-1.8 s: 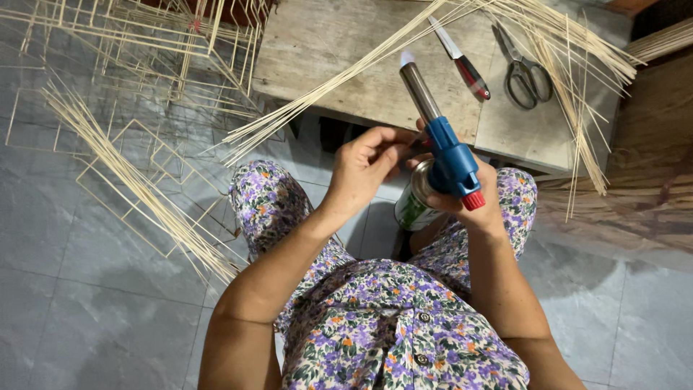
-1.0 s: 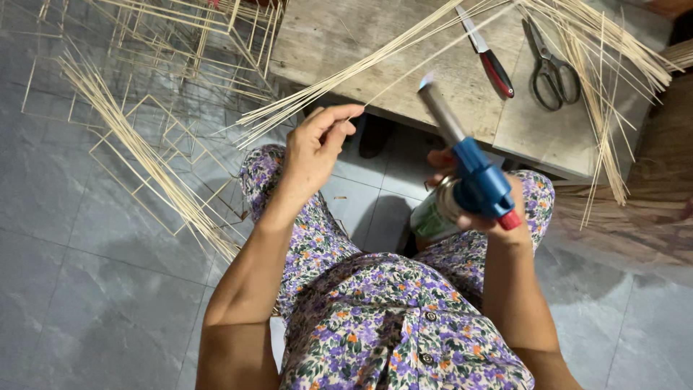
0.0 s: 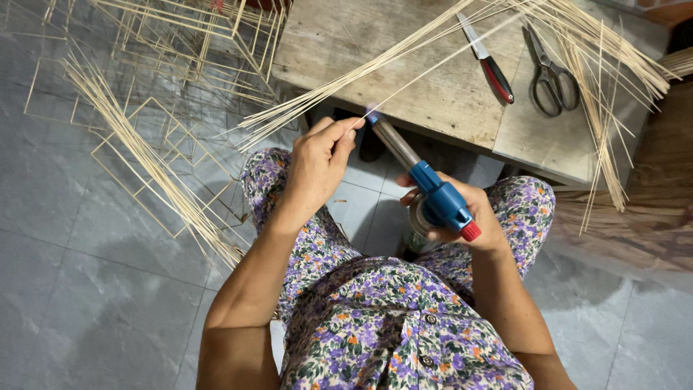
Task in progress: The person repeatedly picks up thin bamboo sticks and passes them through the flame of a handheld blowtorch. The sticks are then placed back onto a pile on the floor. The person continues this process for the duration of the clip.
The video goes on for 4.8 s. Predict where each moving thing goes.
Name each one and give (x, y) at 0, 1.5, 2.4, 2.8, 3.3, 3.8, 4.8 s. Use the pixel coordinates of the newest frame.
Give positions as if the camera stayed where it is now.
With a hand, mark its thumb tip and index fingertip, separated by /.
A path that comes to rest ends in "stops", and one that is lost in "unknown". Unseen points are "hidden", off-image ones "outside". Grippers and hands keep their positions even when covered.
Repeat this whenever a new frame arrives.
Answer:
blue blowtorch with green gas canister: (433, 200) (504, 166) (516, 130) (500, 131) (433, 150) (463, 181) (487, 177)
thin bamboo stick: (460, 51) (482, 73) (480, 104) (459, 117) (523, 105) (461, 66) (462, 66)
left hand: (351, 132)/(360, 119) (339, 162)/(348, 149) (321, 199)/(331, 188) (305, 198)/(317, 185) (378, 185)/(377, 151) (355, 142)/(361, 129) (349, 152)/(356, 138)
right hand: (427, 239)/(413, 180) (490, 200)/(498, 141) (507, 161)/(506, 94) (489, 166)/(494, 96) (423, 186)/(415, 125) (455, 224)/(445, 160) (480, 214)/(478, 146)

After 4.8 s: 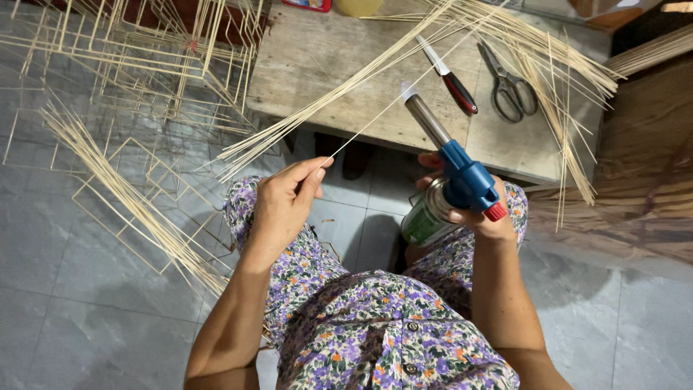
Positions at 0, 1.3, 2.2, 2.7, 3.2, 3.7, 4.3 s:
blue blowtorch with green gas canister: (455, 182) (428, 170) (433, 195) (437, 191) (474, 163) (479, 158) (430, 195)
thin bamboo stick: (417, 82) (463, 107) (406, 80) (402, 83) (412, 86) (417, 87) (384, 91)
left hand: (322, 172)/(328, 158) (319, 209)/(328, 195) (334, 169)/(340, 160) (328, 177)/(334, 166) (322, 191)/(328, 179) (321, 196)/(327, 185) (315, 188)/(322, 176)
right hand: (452, 218)/(443, 154) (421, 202)/(414, 142) (430, 235)/(413, 172) (434, 230)/(421, 168) (465, 197)/(464, 135) (468, 190)/(469, 127) (434, 235)/(414, 182)

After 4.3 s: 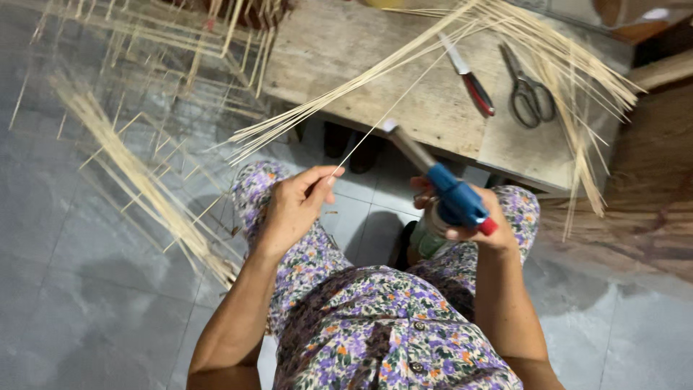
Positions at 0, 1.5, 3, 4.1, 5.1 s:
blue blowtorch with green gas canister: (447, 197) (474, 181) (479, 193) (456, 181) (494, 157)
thin bamboo stick: hidden hidden (355, 55) (488, 95) (467, 114)
left hand: (332, 180)/(340, 169) (237, 119)/(236, 113) (312, 92)/(309, 87) (403, 166)/(412, 153) (349, 180)/(356, 176)
right hand: (448, 237)/(431, 183) (470, 214)/(462, 159) (477, 222)/(469, 169) (449, 219)/(444, 159) (483, 197)/(484, 128)

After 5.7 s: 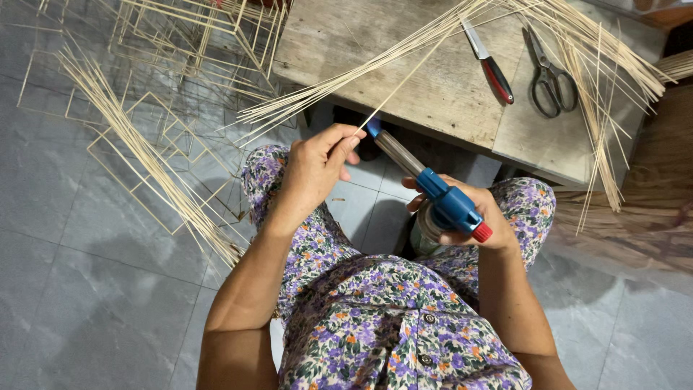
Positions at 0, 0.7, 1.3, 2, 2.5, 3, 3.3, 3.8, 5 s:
blue blowtorch with green gas canister: (442, 202) (479, 180) (504, 173) (543, 132) (528, 141) (487, 158) (475, 194) (488, 185) (535, 170)
thin bamboo stick: (428, 56) (438, 69) (443, 77) (508, 106) (533, 94) (536, 94) (459, 65) (461, 68) (482, 79)
left hand: (356, 140)/(362, 133) (353, 155)/(360, 147) (341, 171)/(347, 164) (332, 194)/(340, 189) (344, 191)/(339, 165) (414, 166)/(419, 154) (381, 142)/(388, 133) (372, 148)/(379, 138) (341, 179)/(350, 168)
right hand: (443, 245)/(424, 182) (472, 220)/(462, 152) (492, 205)/(489, 142) (524, 167)/(532, 92) (510, 179)/(519, 101) (477, 196)/(478, 127) (470, 234)/(458, 172) (481, 229)/(477, 156) (523, 207)/(526, 139)

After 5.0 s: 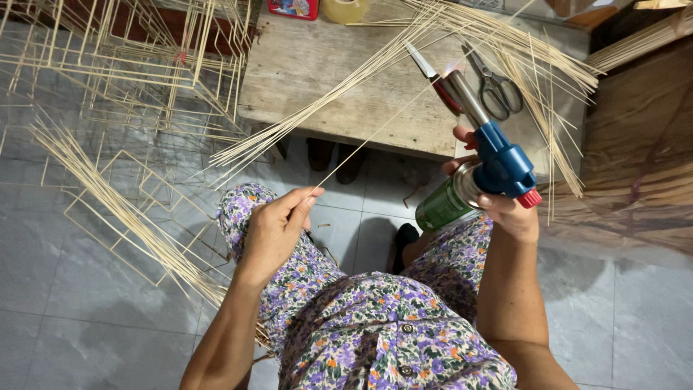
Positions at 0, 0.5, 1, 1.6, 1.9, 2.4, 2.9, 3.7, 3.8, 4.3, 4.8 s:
blue blowtorch with green gas canister: (487, 165) (444, 175) (434, 161) (405, 187) (439, 191) (456, 179) (483, 163) (521, 143) (521, 143) (466, 175) (430, 185)
thin bamboo stick: (424, 89) (448, 106) (439, 116) (414, 101) (395, 81) (403, 95) (419, 91) (421, 99) (421, 100) (407, 98) (368, 90)
left hand: (312, 199)/(319, 188) (324, 213)/(333, 204) (312, 219)/(321, 211) (338, 181)/(345, 170) (315, 180)/(322, 168) (314, 190)/(322, 176) (311, 200)/(319, 187) (308, 207)/(316, 194) (308, 207)/(316, 194) (308, 201)/(316, 187) (299, 192)/(305, 178)
right hand: (481, 201)/(475, 136) (441, 214)/(430, 148) (429, 199)/(419, 136) (406, 224)/(387, 164) (439, 230)/(422, 168) (451, 214)/(441, 154) (473, 198)/(472, 137) (508, 171)/(521, 102) (506, 171)/(520, 102) (462, 209)/(452, 146) (433, 222)/(414, 168)

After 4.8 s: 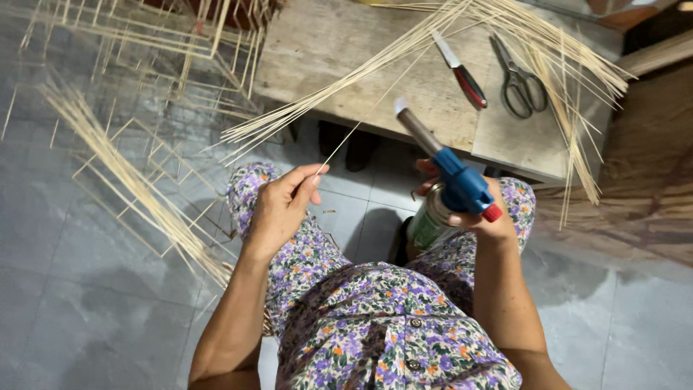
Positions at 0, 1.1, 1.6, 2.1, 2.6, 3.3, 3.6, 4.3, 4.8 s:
blue blowtorch with green gas canister: (452, 184) (437, 181) (436, 177) (440, 182) (440, 186) (441, 183) stops
thin bamboo stick: (398, 80) (148, 182) hidden hidden hidden hidden hidden hidden hidden
left hand: (317, 179)/(324, 165) (177, 215)/(168, 205) (227, 145)/(223, 135) (305, 119)/(300, 100) (302, 105)/(296, 99) (298, 87)/(295, 82) (303, 88)/(299, 84) (301, 83)/(298, 81) (300, 111)/(300, 102)
right hand: (451, 222)/(437, 165) (436, 205)/(431, 155) (431, 198)/(432, 152) (437, 202)/(435, 159) stops

